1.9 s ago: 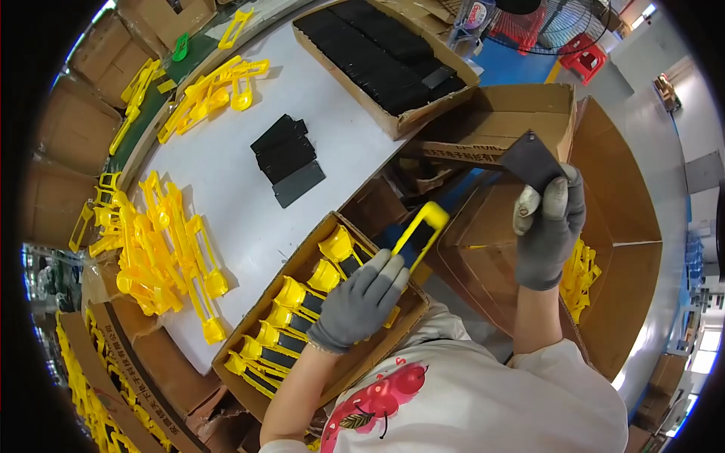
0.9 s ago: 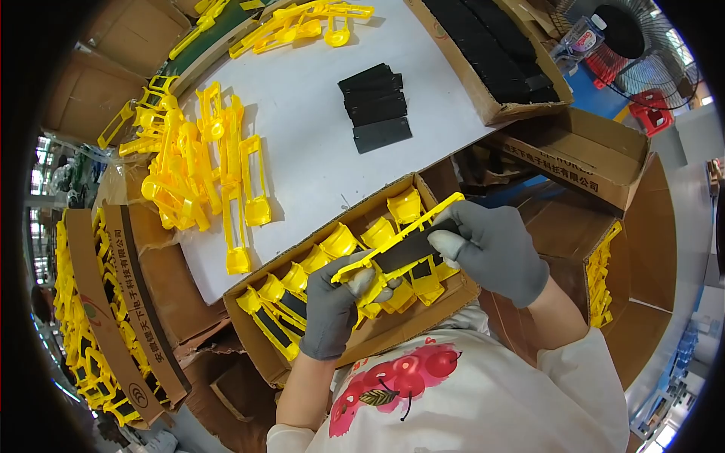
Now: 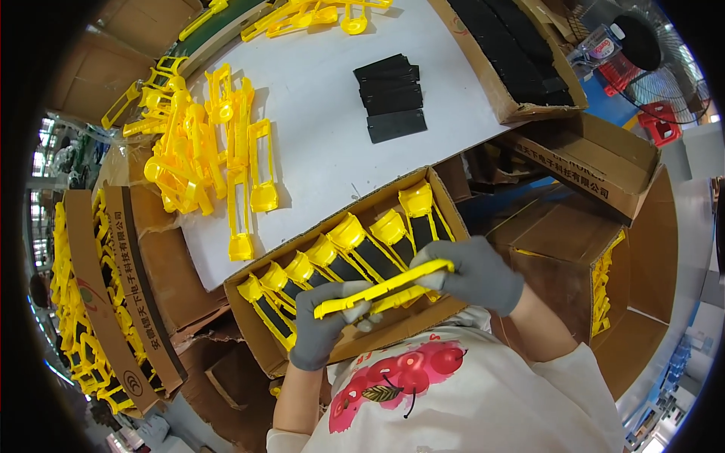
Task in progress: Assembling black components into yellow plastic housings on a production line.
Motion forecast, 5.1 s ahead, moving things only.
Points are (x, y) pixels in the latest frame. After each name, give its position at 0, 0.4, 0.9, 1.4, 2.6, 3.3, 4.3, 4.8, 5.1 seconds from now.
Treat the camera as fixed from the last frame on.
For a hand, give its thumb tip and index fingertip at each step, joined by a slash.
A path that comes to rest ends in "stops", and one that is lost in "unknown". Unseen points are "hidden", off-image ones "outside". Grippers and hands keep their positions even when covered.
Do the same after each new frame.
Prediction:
yellow plastic housing: (383, 290) (354, 304) (299, 291) (299, 291) hidden hidden hidden hidden hidden
black rectangular strip: (391, 293) (361, 303) (302, 294) (302, 294) hidden hidden hidden hidden hidden
yellow plastic housing: (262, 166) (262, 166) (262, 166) (251, 177) (365, 250) (360, 307) (312, 286) (312, 286) hidden
black rectangular strip: (397, 125) (397, 125) (397, 125) (399, 123) (384, 251) (367, 309) (319, 291) (319, 291) hidden
yellow plastic housing: (239, 216) (239, 216) (239, 216) (239, 216) (239, 216) (239, 216) (241, 212) (252, 201) (312, 205)
black rectangular strip: hidden hidden hidden hidden (392, 121) (392, 121) (392, 121) (385, 141) (385, 215)
left hand: (365, 305)/(368, 290) (328, 307)/(331, 294) (256, 206)/(241, 202) (239, 204)/(230, 198) (348, 273)/(350, 252) (344, 315)/(344, 303) (235, 245)/(228, 241) (244, 244)/(243, 234) (295, 252)/(295, 232)
right hand: (424, 289)/(418, 263) (402, 304)/(406, 283) (428, 191)/(424, 177) (421, 134)/(429, 122) (400, 246)/(401, 233) (391, 300)/(406, 287) (411, 123)/(412, 106) (378, 145)/(378, 124) (388, 185)/(372, 176)

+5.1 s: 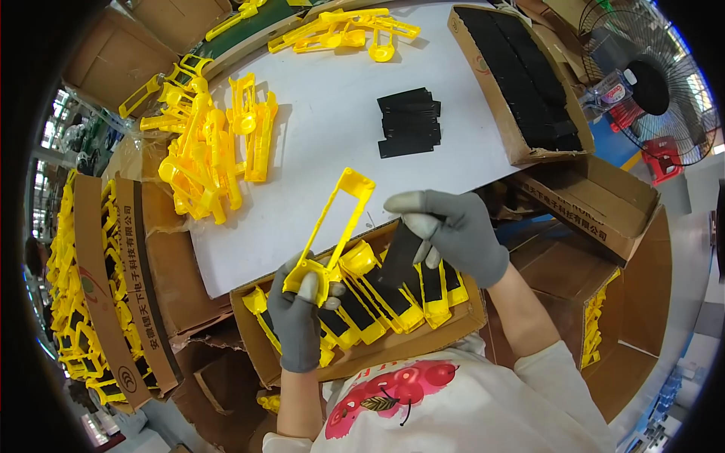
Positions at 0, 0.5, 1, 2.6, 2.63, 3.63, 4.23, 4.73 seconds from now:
yellow plastic housing: (332, 234) (362, 254) (381, 269) (324, 309) stops
black rectangular strip: (402, 251) (398, 260) (398, 272) (328, 313) stops
black rectangular strip: (406, 147) (406, 147) (406, 147) (406, 147) (406, 147) (406, 147) (398, 145) (439, 194)
yellow plastic housing: hidden hidden hidden hidden hidden (310, 196) (309, 230) (309, 230)
left hand: (309, 275)/(308, 255) (332, 288)/(336, 267) (346, 296)/(352, 274) (253, 217)/(239, 223) (253, 197)/(238, 197) (292, 206)/(271, 193) (287, 205)/(270, 193) (285, 200)/(273, 183)
right hand: (405, 222)/(390, 211) (427, 242)/(417, 233) (414, 264)/(419, 251) (407, 302)/(410, 279) (407, 297)/(409, 275) (422, 157)/(422, 142) (392, 159)/(391, 145) (432, 184)/(438, 173)

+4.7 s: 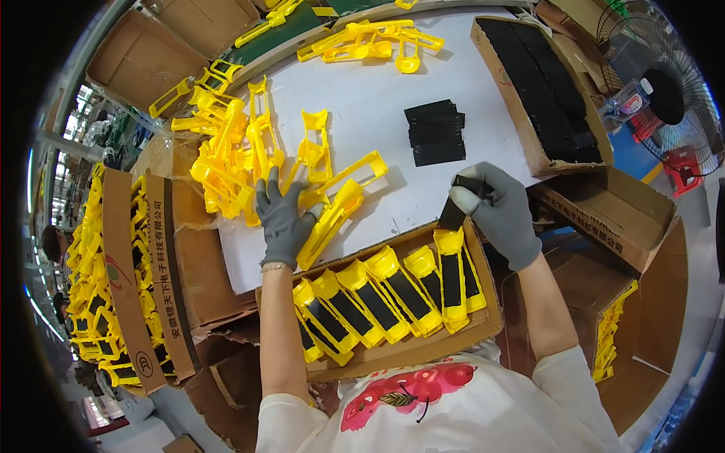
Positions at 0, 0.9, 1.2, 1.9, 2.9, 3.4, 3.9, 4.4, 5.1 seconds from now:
yellow plastic housing: (344, 181) (404, 264) (412, 270) (404, 311) (348, 310) (348, 310) (348, 310) hidden hidden
black rectangular strip: (460, 204) (424, 271) (429, 276) (409, 312) (351, 312) (351, 312) (351, 312) hidden hidden
yellow plastic housing: (328, 229) (328, 229) (328, 229) (328, 229) (328, 229) (338, 224) (309, 234) (396, 270) (402, 287)
black rectangular strip: (439, 155) (439, 155) (439, 155) (439, 155) (439, 155) (441, 159) (453, 173) (414, 271) (411, 287)
left hand: (314, 205)/(303, 188) (371, 289)/(375, 268) (384, 292)/(389, 273) (386, 316)/(387, 304) (344, 236)/(369, 204) (345, 213)/(355, 204) (261, 242)/(270, 220) (364, 287)/(370, 266) (383, 299)/(386, 283)
right hand: (454, 193)/(460, 184) (442, 271)/(442, 258) (440, 274)/(448, 262) (433, 301)/(442, 290) (456, 178)/(457, 165) (453, 172)/(459, 153) (459, 172)/(467, 166) (429, 270)/(434, 258) (434, 278)/(454, 241)

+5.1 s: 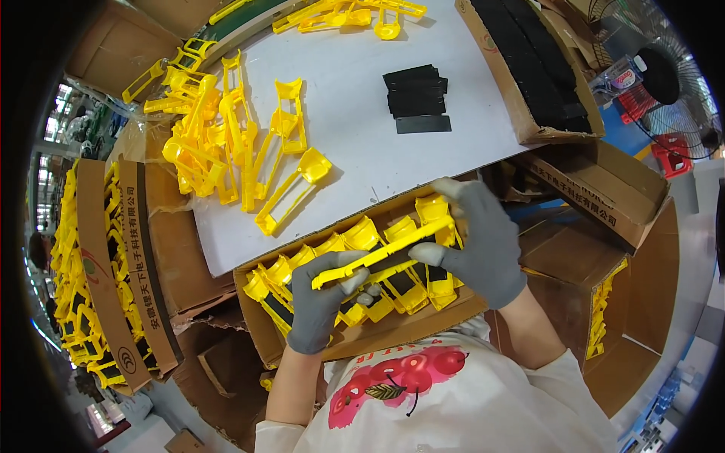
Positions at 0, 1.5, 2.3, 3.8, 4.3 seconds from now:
yellow plastic housing: (382, 258) (298, 293) hidden hidden hidden
black rectangular strip: (393, 259) (304, 296) hidden hidden hidden
yellow plastic housing: (293, 191) (283, 205) (377, 240) (291, 295) (291, 295)
black rectangular strip: (424, 125) (422, 124) (394, 247) (294, 297) (294, 297)
yellow plastic housing: (291, 116) (291, 116) (291, 116) (291, 116) (291, 143)
left hand: (363, 273)/(366, 256) (288, 178)/(306, 158) (343, 268)/(349, 248) (255, 232)/(239, 218) (296, 101)/(296, 96)
right hand: (418, 249)/(439, 207) (441, 129)/(448, 115) (415, 241)/(415, 227) (424, 238)/(427, 206) (445, 135)/(448, 121)

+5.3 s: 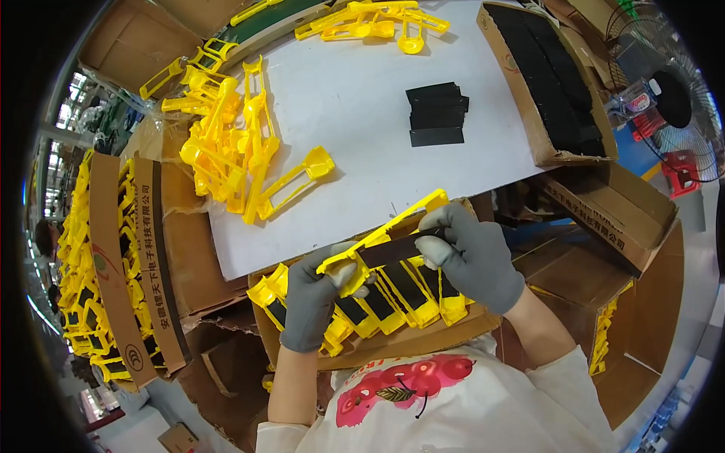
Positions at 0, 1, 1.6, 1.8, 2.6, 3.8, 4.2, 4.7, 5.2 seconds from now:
yellow plastic housing: (382, 238) (395, 288) (318, 308) (312, 308) (312, 308) hidden hidden hidden hidden
black rectangular strip: (401, 248) (402, 290) (322, 310) (312, 309) (312, 309) hidden hidden hidden hidden
yellow plastic housing: (296, 183) (296, 183) (296, 183) (302, 176) (315, 220) (388, 299) (368, 312) (307, 305) (307, 307)
black rectangular strip: (437, 137) (437, 137) (437, 137) (437, 137) (447, 178) (396, 300) (377, 312) (314, 309) (312, 311)
left hand: (350, 266)/(357, 248) (373, 297)/(374, 283) (291, 281)/(284, 271) (281, 197)/(288, 174) (286, 222)/(283, 200) (371, 304)/(374, 289) (354, 314)/(354, 306) (287, 271)/(271, 256) (237, 140)/(216, 133)
right hand: (421, 242)/(431, 226) (429, 283)/(436, 266) (419, 281)/(424, 245) (445, 202)/(448, 184) (467, 183)/(470, 180) (422, 292)/(429, 278) (403, 302)/(416, 290) (424, 113)/(432, 80) (422, 127)/(431, 99)

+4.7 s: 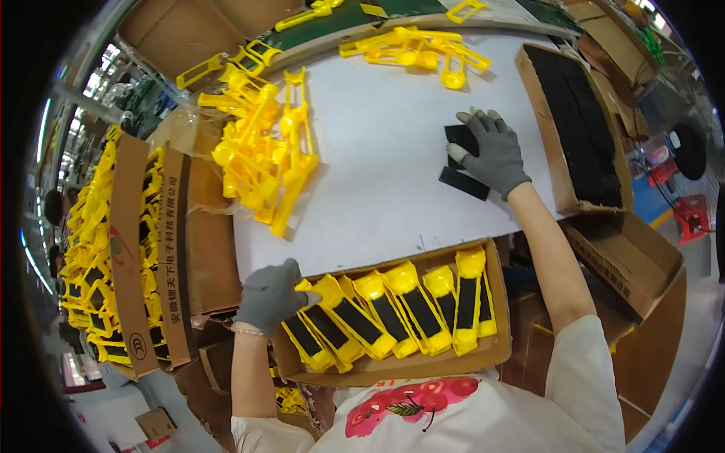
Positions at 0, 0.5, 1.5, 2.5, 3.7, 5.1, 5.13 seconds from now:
black rectangular strip: (464, 183) (464, 183) (464, 183) (464, 183) (464, 183) (437, 298) (437, 299)
yellow plastic housing: hidden hidden hidden (400, 280) (427, 312) (424, 292) (424, 293)
bunch of yellow plastic housings: (263, 162) (267, 164) (382, 163) (376, 170) stops
left hand: (306, 288)/(292, 271) (267, 151)/(245, 140) (320, 201)/(345, 165) (387, 304)/(368, 239) (379, 313)/(387, 298) (388, 311)/(394, 293) (389, 313)/(395, 295)
right hand: (455, 150)/(465, 119) (450, 164)/(461, 136) (504, 201)/(512, 181) (398, 301)/(402, 253) (466, 263)/(459, 254) (449, 301)/(451, 290) (450, 301)/(452, 290)

